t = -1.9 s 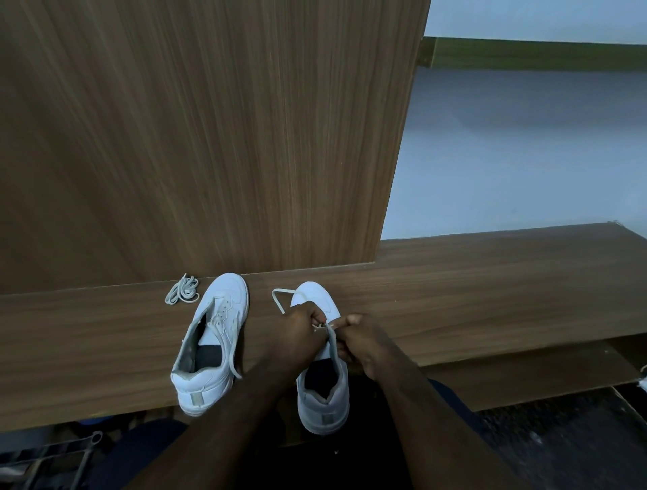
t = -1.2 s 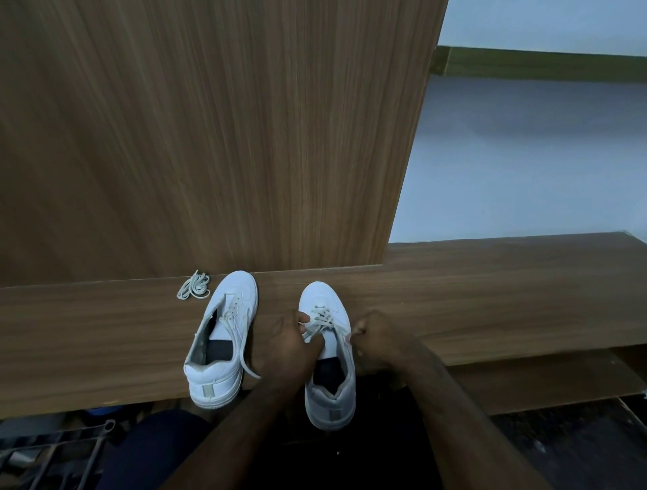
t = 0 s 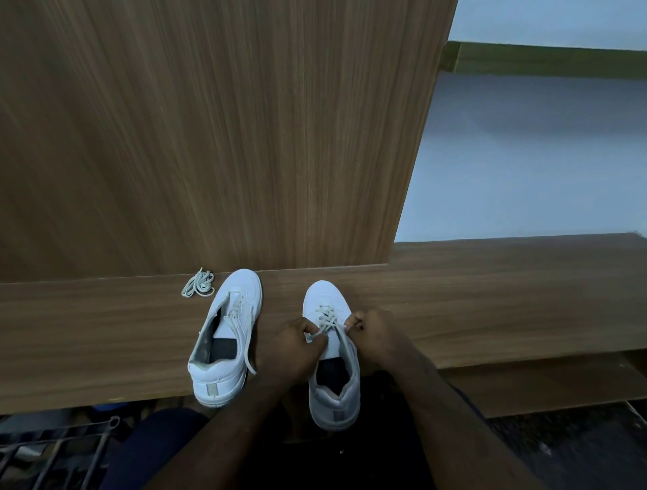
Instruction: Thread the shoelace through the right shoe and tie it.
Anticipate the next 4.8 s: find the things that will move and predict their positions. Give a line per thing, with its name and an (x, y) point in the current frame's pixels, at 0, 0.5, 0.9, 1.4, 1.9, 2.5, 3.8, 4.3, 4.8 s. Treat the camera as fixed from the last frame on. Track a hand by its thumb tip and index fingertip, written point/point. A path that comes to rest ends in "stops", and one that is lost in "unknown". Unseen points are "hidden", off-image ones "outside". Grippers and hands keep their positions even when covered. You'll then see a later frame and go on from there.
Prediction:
white shoelace: (328, 323) (328, 323) (332, 323) (326, 322) (318, 327) (315, 323) (312, 320) (315, 322) (279, 282)
left hand: (324, 333)/(318, 338) (297, 322)/(294, 333) (324, 337)/(314, 340) (309, 338)/(313, 344) (310, 336)/(312, 348) (295, 322)/(300, 335) (277, 300)/(276, 308) (236, 345)/(237, 347) (264, 210)/(275, 193)
right hand: (352, 328)/(345, 334) (359, 330)/(351, 337) (367, 302)/(358, 292) (339, 319)/(331, 315) (328, 330)/(327, 333) (324, 334)/(325, 313) (326, 289)/(317, 293) (329, 294)/(322, 296) (286, 317)/(275, 299)

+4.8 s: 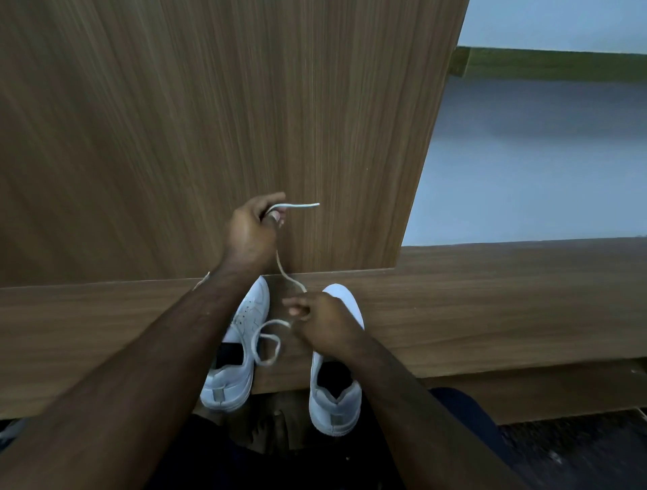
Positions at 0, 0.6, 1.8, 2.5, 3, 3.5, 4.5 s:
white shoelace: (288, 288) (321, 344) (334, 321) (343, 333) (332, 334) (333, 333) (341, 335)
left hand: (274, 215)/(285, 198) (321, 307)/(327, 312) (338, 330)/(336, 336) (338, 343)/(333, 330) (326, 335)/(326, 317) (323, 326)/(336, 319) (294, 371)/(292, 359)
right hand: (296, 323)/(284, 305) (348, 343)/(345, 351) (354, 345)/(350, 335) (383, 310)/(383, 299) (369, 316)/(374, 330) (353, 338)/(348, 327) (400, 270)/(393, 276)

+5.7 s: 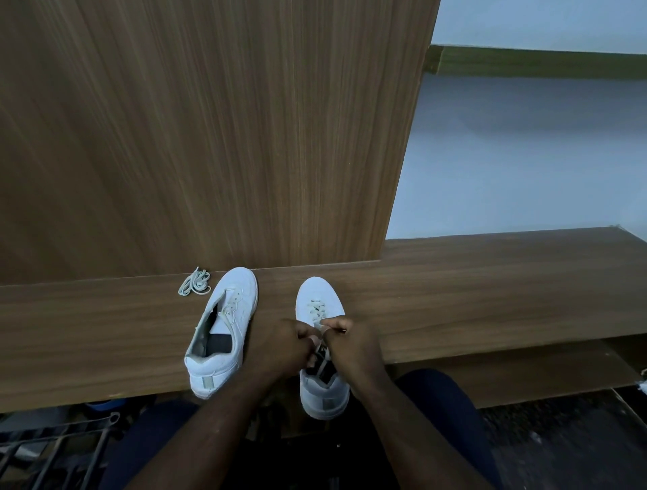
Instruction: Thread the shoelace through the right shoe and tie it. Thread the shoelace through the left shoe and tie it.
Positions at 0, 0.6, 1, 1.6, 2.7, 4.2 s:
white sneaker: (321, 349) (323, 347) (356, 316) (351, 319) stops
white sneaker: (221, 332) (221, 332) (221, 332) (233, 332) (286, 323) (281, 330)
white shoelace: (319, 325) (325, 339) (362, 309) stops
white shoelace: (194, 282) (194, 282) (194, 282) (194, 282) (237, 288) (283, 275)
left hand: (311, 341)/(320, 352) (318, 353)/(303, 354) (342, 335)/(346, 328) (225, 348)/(223, 331) (235, 295)/(236, 289) (253, 301)/(247, 270)
right hand: (326, 328)/(319, 322) (341, 359)/(345, 354) (384, 319)/(386, 321) (253, 335)/(266, 309) (301, 303)/(301, 287) (296, 265)/(289, 268)

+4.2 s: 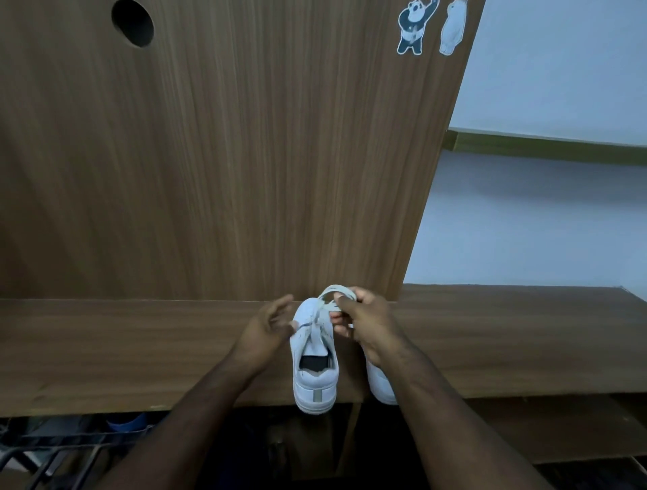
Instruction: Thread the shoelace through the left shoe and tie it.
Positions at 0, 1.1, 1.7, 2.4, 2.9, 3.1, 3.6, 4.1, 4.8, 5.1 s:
white shoelace: (330, 301) (286, 307) (306, 310) (335, 310) (310, 291) (313, 338) (316, 312) (294, 344) (282, 345) (260, 335)
left hand: (299, 323)/(294, 297) (193, 316)/(201, 318) (298, 297)/(307, 290) (304, 314)/(298, 277) (232, 305)/(237, 308) (270, 317)/(264, 284) (288, 334)/(284, 351) (240, 322)/(235, 305) (293, 267)/(298, 269) (276, 228)/(279, 233)
right hand: (337, 295)/(331, 297) (433, 272)/(414, 271) (309, 306)/(296, 309) (365, 287)/(350, 279) (399, 280)/(386, 277) (383, 272)/(366, 275) (401, 259)/(384, 259) (386, 273)/(368, 285) (292, 303)/(294, 313) (299, 370)/(305, 367)

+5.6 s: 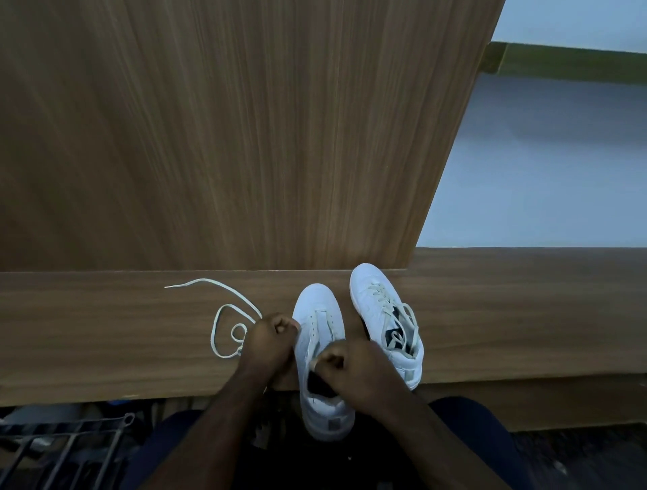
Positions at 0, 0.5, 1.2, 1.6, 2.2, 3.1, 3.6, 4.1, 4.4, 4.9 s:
white shoelace: (233, 321) (236, 317) (236, 315) (240, 315) (262, 318) (327, 283) (322, 302) (290, 307) (258, 293) (282, 318)
left hand: (293, 328)/(300, 333) (298, 324)/(304, 324) (299, 315)/(303, 314) (321, 323)/(306, 306) (313, 319)/(300, 309) (312, 319)/(303, 321) (269, 298)/(260, 301) (182, 213)/(186, 206) (169, 238)/(187, 216) (233, 271)/(230, 258)
right hand: (316, 363)/(320, 372) (322, 319)/(321, 322) (316, 318)/(310, 318) (330, 302)/(326, 304) (362, 249)/(355, 249) (373, 194)/(363, 202) (406, 180)/(397, 188) (387, 191)/(392, 180) (320, 298)/(313, 295) (337, 277)/(328, 271)

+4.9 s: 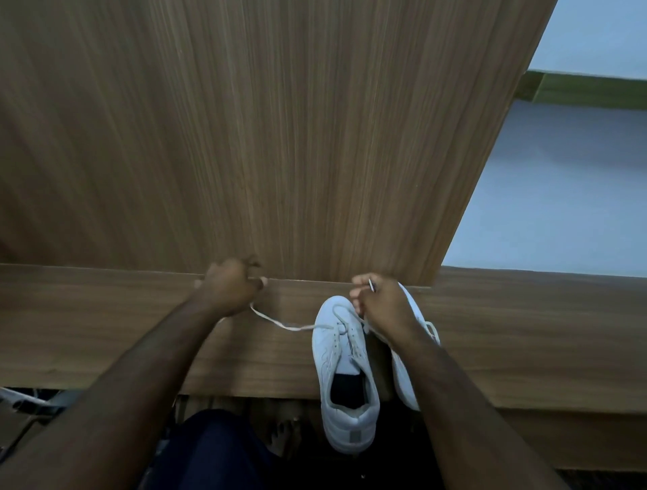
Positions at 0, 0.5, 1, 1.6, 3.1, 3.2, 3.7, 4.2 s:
white shoelace: (308, 327) (319, 292) (290, 322) (308, 334) (264, 304) stops
left hand: (266, 279)/(263, 267) (307, 201)/(310, 223) (301, 218)/(290, 240) (317, 287)/(324, 296) (344, 334)/(346, 339) (342, 333)/(344, 339) (342, 329)/(347, 336) (351, 336)/(347, 332)
right hand: (363, 291)/(354, 285) (412, 170)/(393, 160) (298, 266)/(292, 250) (356, 287)/(354, 281) (363, 331)/(350, 330) (363, 333)/(350, 330) (363, 335)/(350, 328) (364, 327)/(357, 327)

